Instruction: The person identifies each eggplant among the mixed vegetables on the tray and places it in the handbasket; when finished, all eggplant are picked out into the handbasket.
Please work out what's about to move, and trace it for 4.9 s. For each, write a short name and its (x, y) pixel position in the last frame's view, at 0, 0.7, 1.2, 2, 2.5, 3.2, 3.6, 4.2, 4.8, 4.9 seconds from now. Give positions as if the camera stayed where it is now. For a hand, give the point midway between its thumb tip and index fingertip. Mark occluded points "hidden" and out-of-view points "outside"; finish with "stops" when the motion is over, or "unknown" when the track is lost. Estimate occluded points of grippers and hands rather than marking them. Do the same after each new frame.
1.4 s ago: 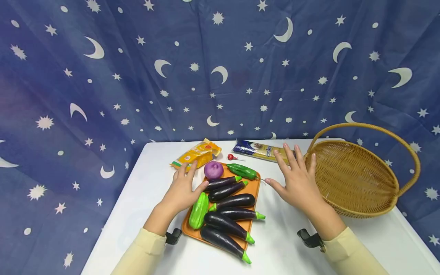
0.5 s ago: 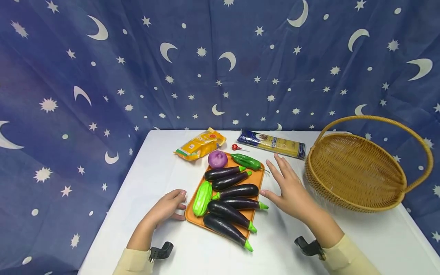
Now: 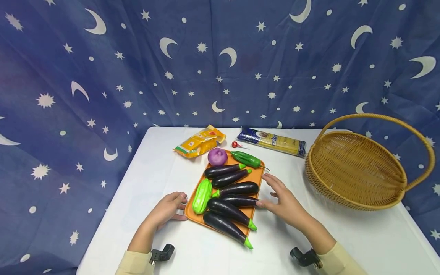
dark purple eggplant with green stem: (240, 201) (240, 201) (240, 201) (241, 197) (249, 185) (265, 167) (286, 157) (323, 153) (348, 157) (350, 159)
left hand: (186, 196) (188, 205) (188, 207) stops
right hand: (258, 188) (256, 197) (254, 201) (259, 197) (266, 187) (284, 172) (305, 165) (340, 163) (363, 167) (363, 168)

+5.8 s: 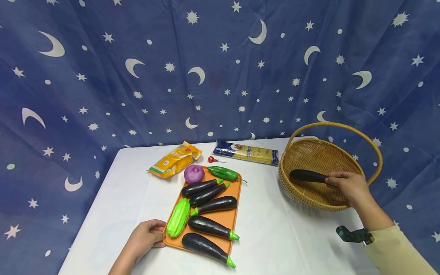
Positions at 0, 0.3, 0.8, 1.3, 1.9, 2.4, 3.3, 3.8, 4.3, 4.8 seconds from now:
dark purple eggplant with green stem: (311, 176) (313, 180) (312, 187) stops
right hand: (325, 177) (326, 181) (326, 180) (320, 170) (305, 165) (293, 168) (256, 186) (239, 201) (228, 211) (220, 218)

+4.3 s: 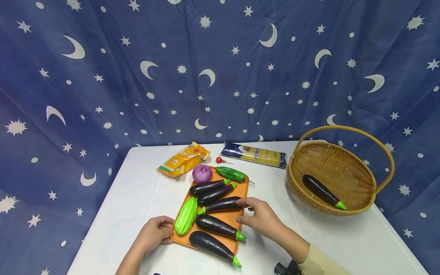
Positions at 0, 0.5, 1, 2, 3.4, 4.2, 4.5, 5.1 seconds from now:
dark purple eggplant with green stem: (219, 226) (219, 226) (217, 225) (218, 225) (227, 203) (243, 184) (254, 178) (269, 175)
right hand: (235, 211) (227, 218) (221, 223) (217, 227) (229, 206) (247, 189) (259, 184) (274, 180)

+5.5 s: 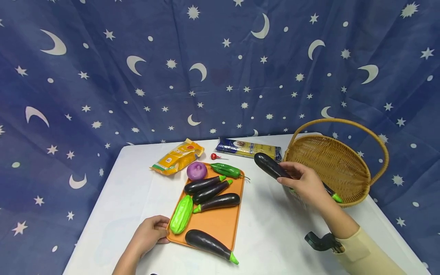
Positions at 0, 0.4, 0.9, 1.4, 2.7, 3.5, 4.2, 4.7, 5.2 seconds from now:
dark purple eggplant with green stem: (273, 167) (281, 164) (289, 163) (298, 164) (317, 169) (315, 177) (312, 177) (311, 176) (312, 180)
right hand: (277, 173) (284, 171) (292, 169) (301, 168) (320, 174) (319, 182) (314, 186) (314, 189) (316, 180)

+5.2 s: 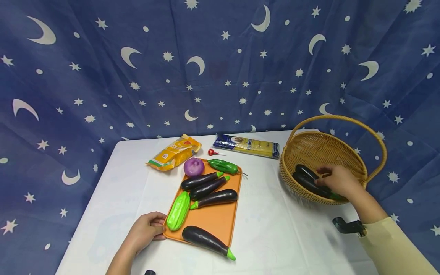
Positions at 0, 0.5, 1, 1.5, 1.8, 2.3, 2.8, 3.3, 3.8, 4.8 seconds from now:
right hand: (313, 177) (308, 167) (300, 160) (284, 162) (272, 162) (255, 167) (242, 174) (225, 186) (217, 197) (206, 214)

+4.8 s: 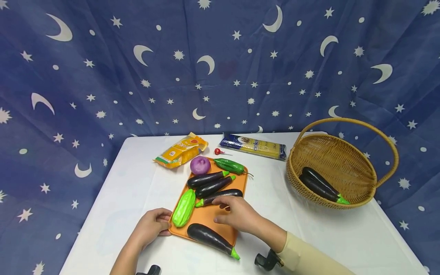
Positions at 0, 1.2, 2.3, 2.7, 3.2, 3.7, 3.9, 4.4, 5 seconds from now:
dark purple eggplant with green stem: (212, 238) (212, 238) (211, 237) (212, 234) (214, 226) (218, 216) (220, 213) (223, 206) (235, 195)
right hand: (212, 212) (203, 228) (202, 234) (204, 231) (206, 223) (211, 214) (212, 210) (216, 203) (229, 190)

